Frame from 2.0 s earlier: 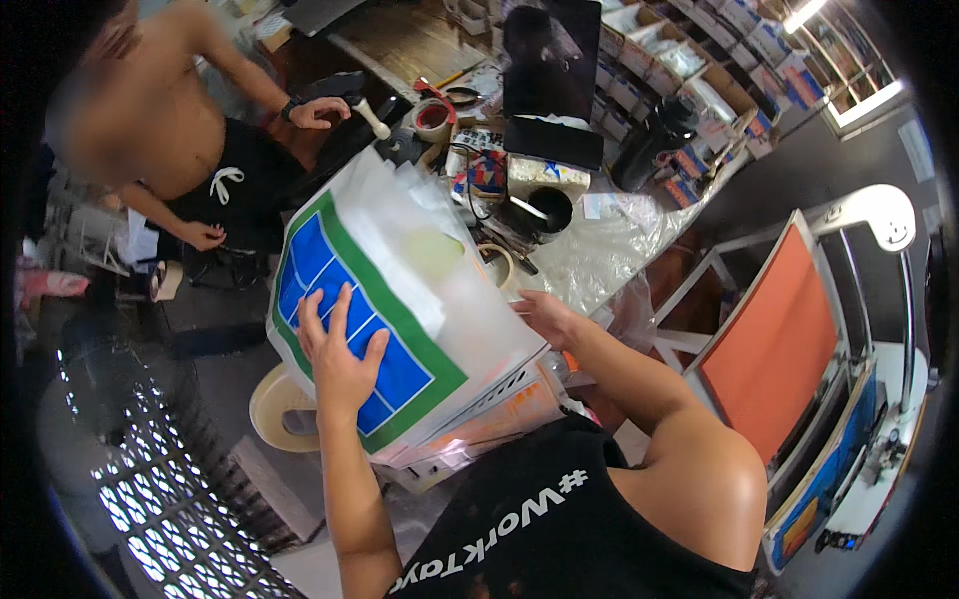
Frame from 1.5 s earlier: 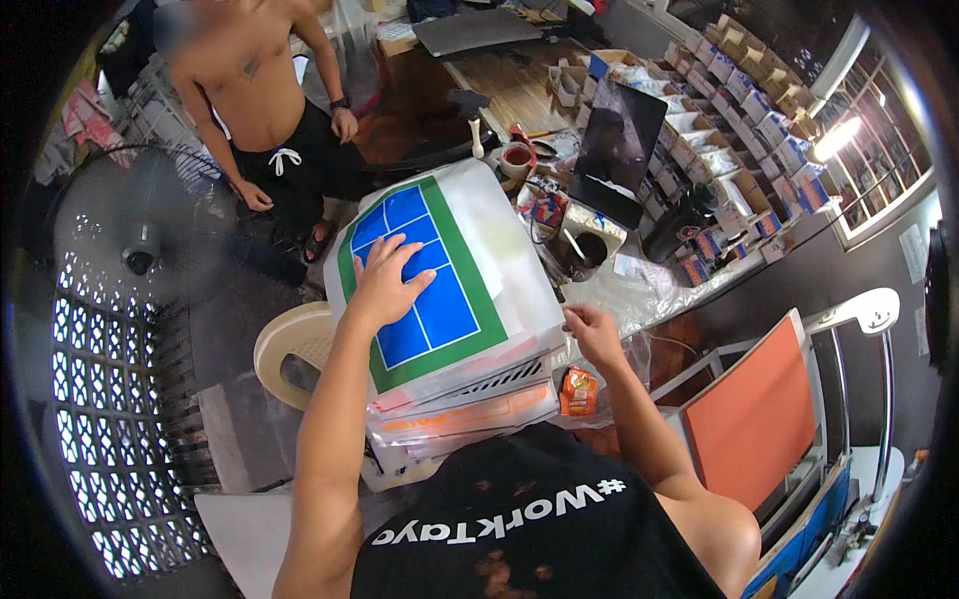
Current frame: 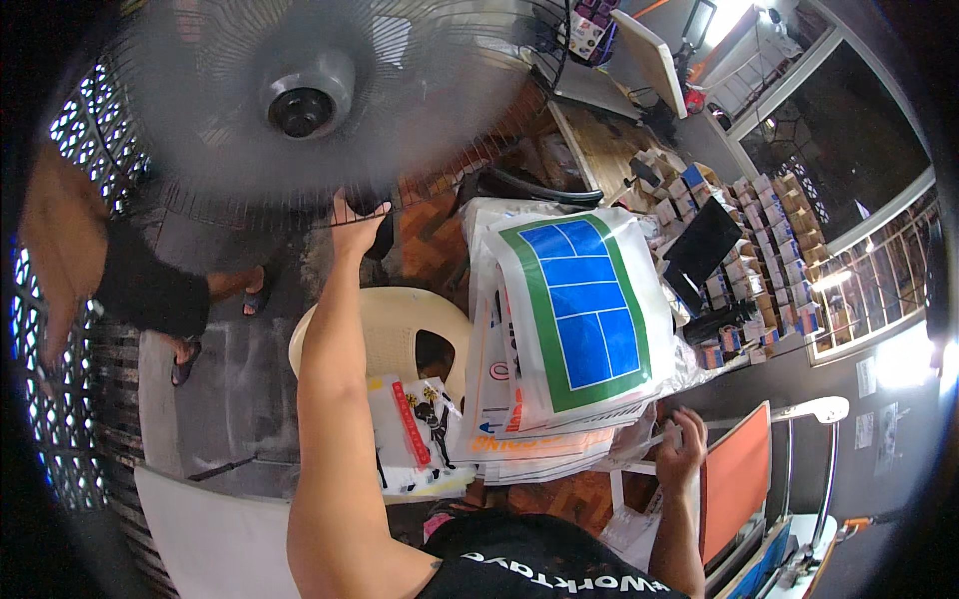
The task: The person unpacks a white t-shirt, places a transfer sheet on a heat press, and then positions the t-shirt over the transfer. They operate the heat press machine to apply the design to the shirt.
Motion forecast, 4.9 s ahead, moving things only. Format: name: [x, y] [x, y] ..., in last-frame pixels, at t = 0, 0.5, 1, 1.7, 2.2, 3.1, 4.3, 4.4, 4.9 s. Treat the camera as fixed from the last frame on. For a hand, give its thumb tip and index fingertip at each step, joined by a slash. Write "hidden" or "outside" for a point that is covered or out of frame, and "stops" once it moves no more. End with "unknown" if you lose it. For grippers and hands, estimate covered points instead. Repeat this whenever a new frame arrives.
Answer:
large electric fan: [304, 108] [328, 111] [357, 104] [339, 79] [320, 83] [323, 76] [335, 56] stops
left hand: [389, 206]/[341, 186] [382, 200]/[332, 199] [387, 199]/[335, 197] [333, 255]/[315, 241] [346, 218]/[350, 216] [337, 225]/[341, 225] [431, 482]/[427, 481] [438, 490]/[435, 486] [452, 510]/[451, 507]
right hand: [672, 428]/[677, 417] [542, 319]/[567, 280] [545, 322]/[570, 284] [546, 304]/[571, 266] unknown

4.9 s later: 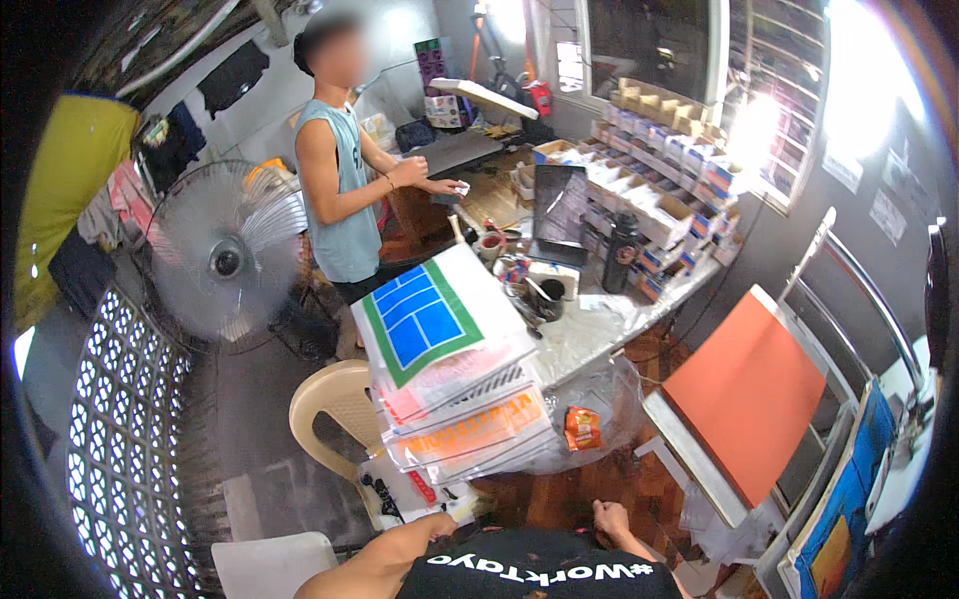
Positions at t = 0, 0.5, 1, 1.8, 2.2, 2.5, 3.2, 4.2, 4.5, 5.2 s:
blue and green court transfer sheet: [427, 317] [427, 317] [427, 317] [427, 317] [427, 317] [427, 317] [427, 317] [417, 273] [418, 270] [457, 321]
white t-shirt: hidden hidden hidden hidden hidden hidden hidden [432, 309] [427, 307] [578, 453]
left hand: [455, 533]/[459, 532] [569, 504]/[574, 496] [559, 423]/[565, 417] [575, 445]/[583, 438] [648, 481]/[657, 478] [640, 502]/[645, 496] [563, 393]/[560, 369] [387, 285]/[386, 294] [387, 284]/[387, 290] [410, 285]/[414, 283]
right hand: [593, 504]/[597, 511] [629, 515]/[631, 514] [624, 498]/[627, 494] unknown

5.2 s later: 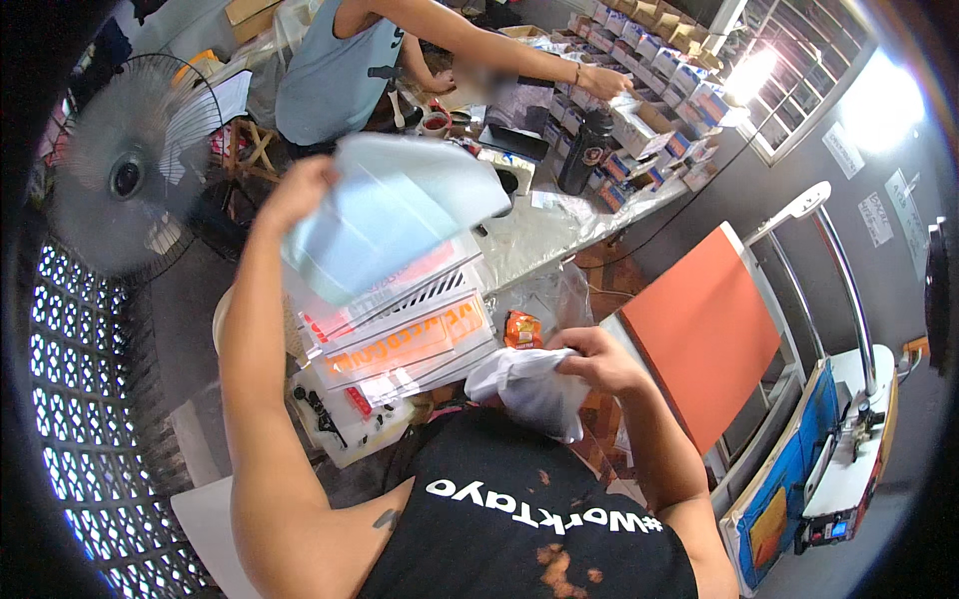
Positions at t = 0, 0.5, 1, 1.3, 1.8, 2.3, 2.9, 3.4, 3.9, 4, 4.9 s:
blue and green court transfer sheet: [387, 213] [296, 85] [357, 219] stops
white t-shirt: [527, 386] [597, 399] [572, 396] [603, 367] [621, 449] [646, 450] [635, 406] [663, 408] [667, 434] [661, 434] [680, 421]
left hand: [329, 173]/[334, 171] [252, 101]/[270, 69] [442, 297]/[440, 270] [589, 402]/[596, 372] [599, 429]/[609, 418] [604, 414]/[619, 393] [581, 313]/[587, 307] [593, 321]/[590, 312] [616, 381]/[609, 376] [614, 389]/[606, 383] [659, 423]/[654, 422]
right hand: [559, 367]/[546, 358] [616, 394]/[606, 385] [611, 392]/[605, 381] [621, 387]/[620, 373] [626, 447]/[626, 445] [649, 494]/[661, 480] [663, 506]/[664, 497] [649, 491]/[649, 488] [661, 492]/[657, 485] [663, 492]/[658, 486] [715, 403]/[701, 399]

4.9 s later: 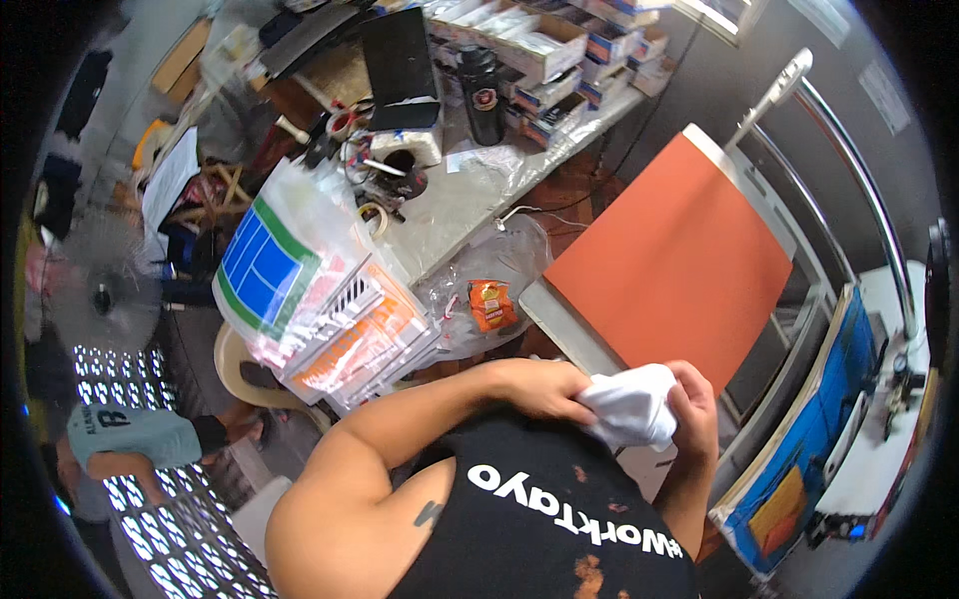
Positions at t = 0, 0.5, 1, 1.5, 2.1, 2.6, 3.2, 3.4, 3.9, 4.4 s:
white t-shirt: [629, 407] [287, 271] [321, 257] stops
left hand: [584, 420]/[590, 412] [169, 232]/[181, 228] [290, 246]/[284, 230] [474, 438]/[474, 435] [488, 423]/[494, 423] [479, 425]/[479, 427] [496, 401]/[497, 399] [532, 402]/[532, 399] [573, 414]/[571, 412] [562, 416]/[557, 413]
right hand: [665, 391]/[652, 381] [534, 413]/[541, 400] [554, 528]/[553, 530] [575, 462]/[574, 461] [598, 451]/[606, 432] unknown

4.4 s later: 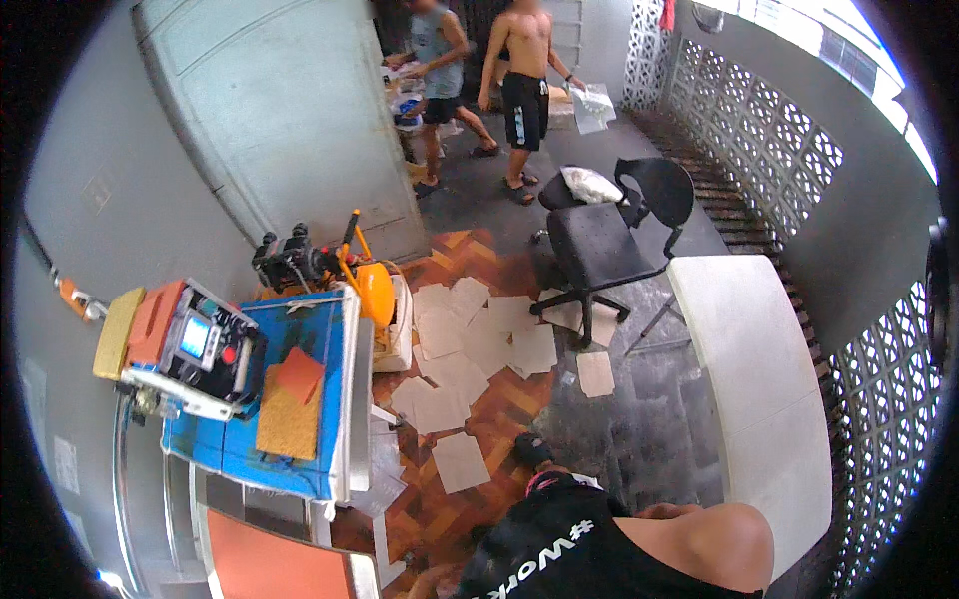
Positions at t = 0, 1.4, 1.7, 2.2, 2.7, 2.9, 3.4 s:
black-handled scissors: hidden [572, 446] [502, 465] [490, 572] outside hidden hidden
left hand: [456, 551]/[459, 551] [591, 243]/[584, 248] [636, 348]/[633, 358] [639, 483]/[635, 480] [648, 560]/[647, 559] outside [673, 580]/[663, 582]
right hand: [626, 495]/[626, 491] [562, 424]/[558, 442] [500, 448]/[492, 454] [497, 565]/[490, 562] outside unknown

